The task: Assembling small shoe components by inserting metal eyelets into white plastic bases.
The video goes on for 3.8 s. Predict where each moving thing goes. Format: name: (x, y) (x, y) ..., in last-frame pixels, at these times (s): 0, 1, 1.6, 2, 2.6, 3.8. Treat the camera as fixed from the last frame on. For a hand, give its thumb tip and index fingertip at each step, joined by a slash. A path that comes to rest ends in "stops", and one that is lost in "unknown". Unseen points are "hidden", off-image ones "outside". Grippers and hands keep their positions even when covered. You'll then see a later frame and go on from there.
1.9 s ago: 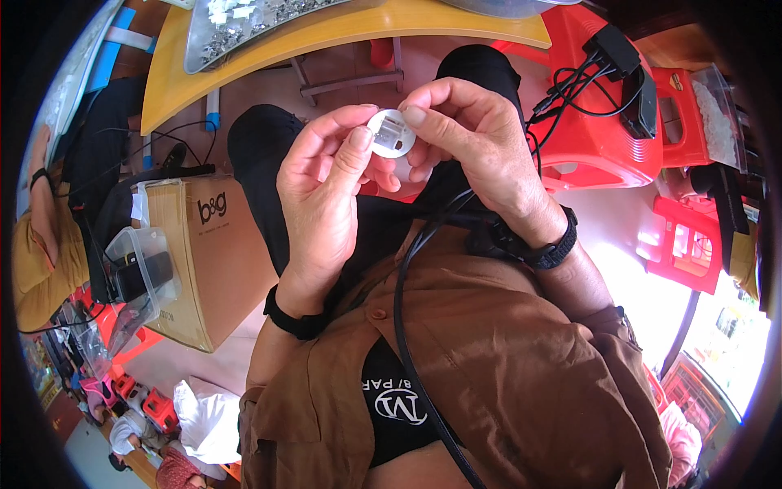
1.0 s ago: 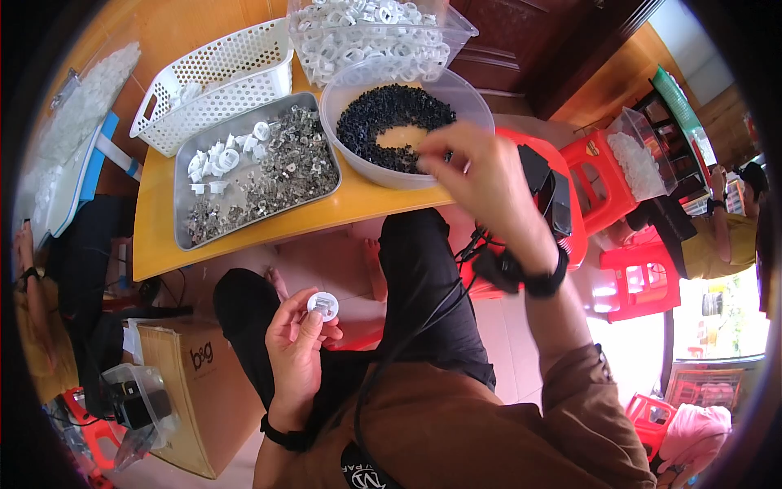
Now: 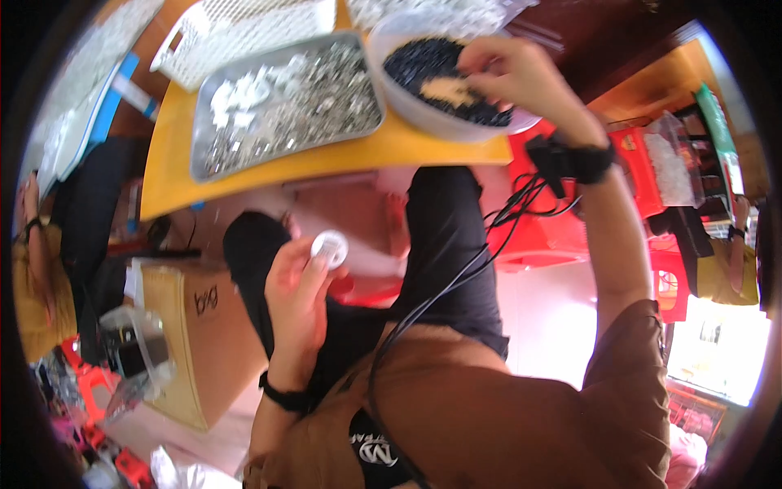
round white plastic base: (329, 249) (379, 261) (385, 271) (380, 260) (382, 263) (384, 253)
small black plastic insert: hidden (392, 253) (397, 269) (388, 257) (388, 256) (383, 252)
left hand: (320, 261)/(317, 240) (380, 280)/(365, 246) (389, 289)/(379, 256) (383, 278)/(369, 249) (384, 280)/(369, 252) (371, 264)/(368, 244)
right hand: (477, 80)/(468, 70) (398, 261)/(398, 248) (397, 274)/(399, 261) (403, 264)/(400, 251) (399, 262)/(401, 251) (390, 254)/(396, 243)

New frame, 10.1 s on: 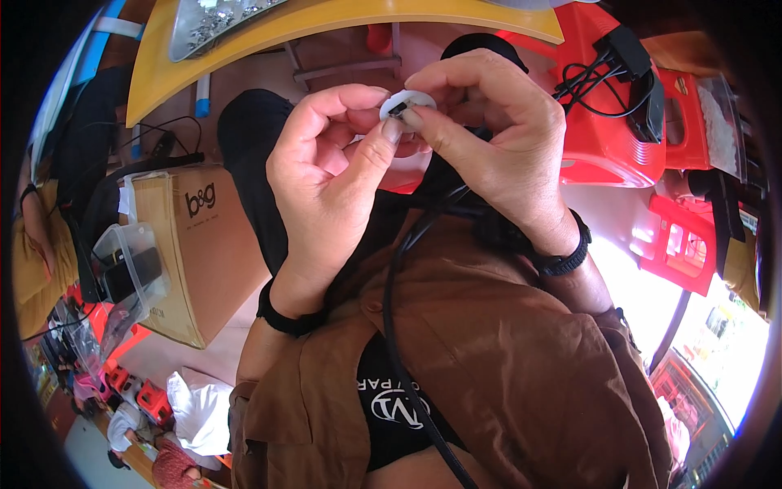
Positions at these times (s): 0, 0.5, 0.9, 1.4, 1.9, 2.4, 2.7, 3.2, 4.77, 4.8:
round white plastic base: (407, 108) (404, 114) (399, 115) (401, 122) (397, 122) (389, 116) (377, 124) (393, 112) hidden hidden
small black plastic insert: (397, 109) (394, 119) hidden hidden hidden (385, 113) (373, 121) (388, 103) hidden hidden
left hand: (394, 127)/(381, 93) (391, 129)/(374, 108) (389, 130)/(377, 111) (385, 136)/(365, 123) (393, 140)/(368, 111) (393, 129)/(377, 94) (383, 130)/(366, 106) (380, 116)/(378, 96) (294, 107)/(309, 93) (295, 107)/(310, 93)
right hand: (416, 111)/(418, 85) (407, 114)/(417, 98) (399, 121)/(417, 106) (413, 126)/(425, 106) (411, 130)/(418, 113) (404, 123)/(401, 97) (399, 137)/(393, 111) (417, 113)/(408, 91) outside outside

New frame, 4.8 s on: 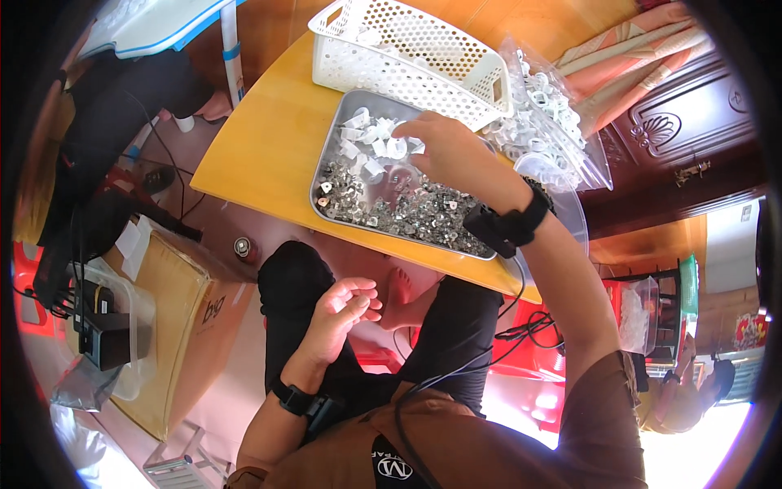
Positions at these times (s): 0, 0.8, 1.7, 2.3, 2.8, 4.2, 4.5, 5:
round white plastic base: (415, 145) (439, 305) (375, 308) (378, 310) (376, 309) (468, 307) (496, 253) (477, 207)
small metal eyelet clip: hidden hidden hidden hidden (438, 202) (477, 293) (508, 239) (509, 199)
left hand: (362, 297)/(370, 284) (421, 322)/(417, 291) (360, 303)/(369, 286) (362, 305)/(372, 291) (363, 305)/(370, 291) (475, 298)/(471, 284) (505, 241)/(502, 228) (486, 196)/(481, 189)
right hand: (415, 158)/(399, 135) (463, 315)/(473, 311) (435, 211)/(420, 206) (437, 207)/(432, 199) (443, 203)/(442, 196) (486, 295)/(475, 291) (517, 244)/(506, 241) (516, 203)/(506, 201)

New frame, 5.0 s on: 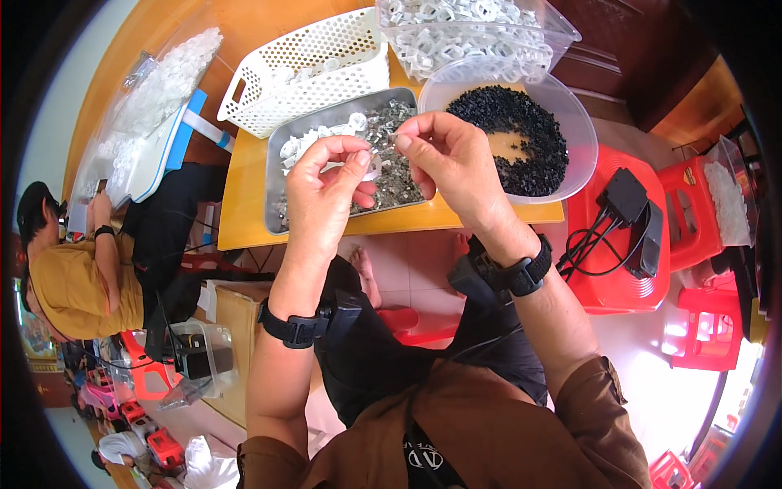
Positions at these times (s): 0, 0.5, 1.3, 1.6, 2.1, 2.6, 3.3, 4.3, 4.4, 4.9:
round white plastic base: (368, 166) (385, 202) (382, 300) (394, 321) (406, 380) (400, 414) (401, 386) (429, 295) (429, 294) (435, 304)
small metal eyelet clip: (393, 138) (402, 186) (392, 295) (408, 306) (414, 365) (402, 405) (421, 376) (439, 306) stops
left hand: (366, 153)/(366, 147) (382, 187)/(388, 181) (377, 291)/(373, 286) (398, 323)/(392, 310) (391, 378)/(403, 347) (391, 414)/(402, 392) (406, 396)/(401, 367) (424, 313)/(412, 282) (423, 314)/(410, 282) (426, 316)/(424, 290)
right hand: (399, 138)/(398, 141) (414, 190)/(416, 187) (408, 311)/(418, 288) (421, 310)/(422, 300) (441, 360)/(431, 366) (446, 397)/(416, 420) (434, 379)/(437, 371) (448, 313)/(457, 313) (449, 310)/(457, 312) (450, 314)/(451, 309)

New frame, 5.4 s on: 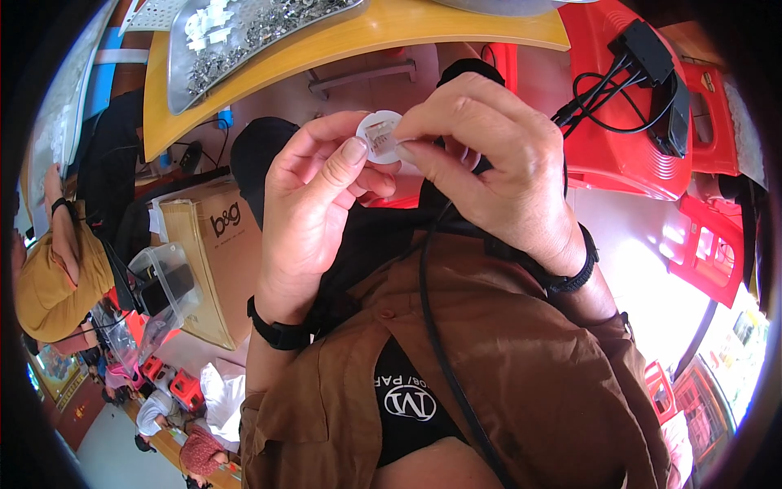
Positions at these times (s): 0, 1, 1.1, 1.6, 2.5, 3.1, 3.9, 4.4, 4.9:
round white plastic base: (381, 136) (387, 143) (386, 143) (383, 133) (382, 145) (377, 155) (372, 143) (365, 149) (357, 162)
left hand: (352, 143)/(367, 117) (367, 151)/(371, 129) (367, 149)/(371, 128) (375, 151)/(361, 117) (372, 148)/(371, 125) (370, 159)/(369, 139) (368, 157)/(363, 113) (360, 152)/(357, 127) (347, 165)/(340, 151)
right hand: (417, 146)/(406, 130) (408, 141)/(411, 137) (408, 142)/(408, 136) (405, 144)/(411, 114) (394, 141)/(404, 131) (388, 163)/(389, 141) (393, 169)/(390, 135) (391, 173)/(387, 153) (386, 186)/(367, 162)

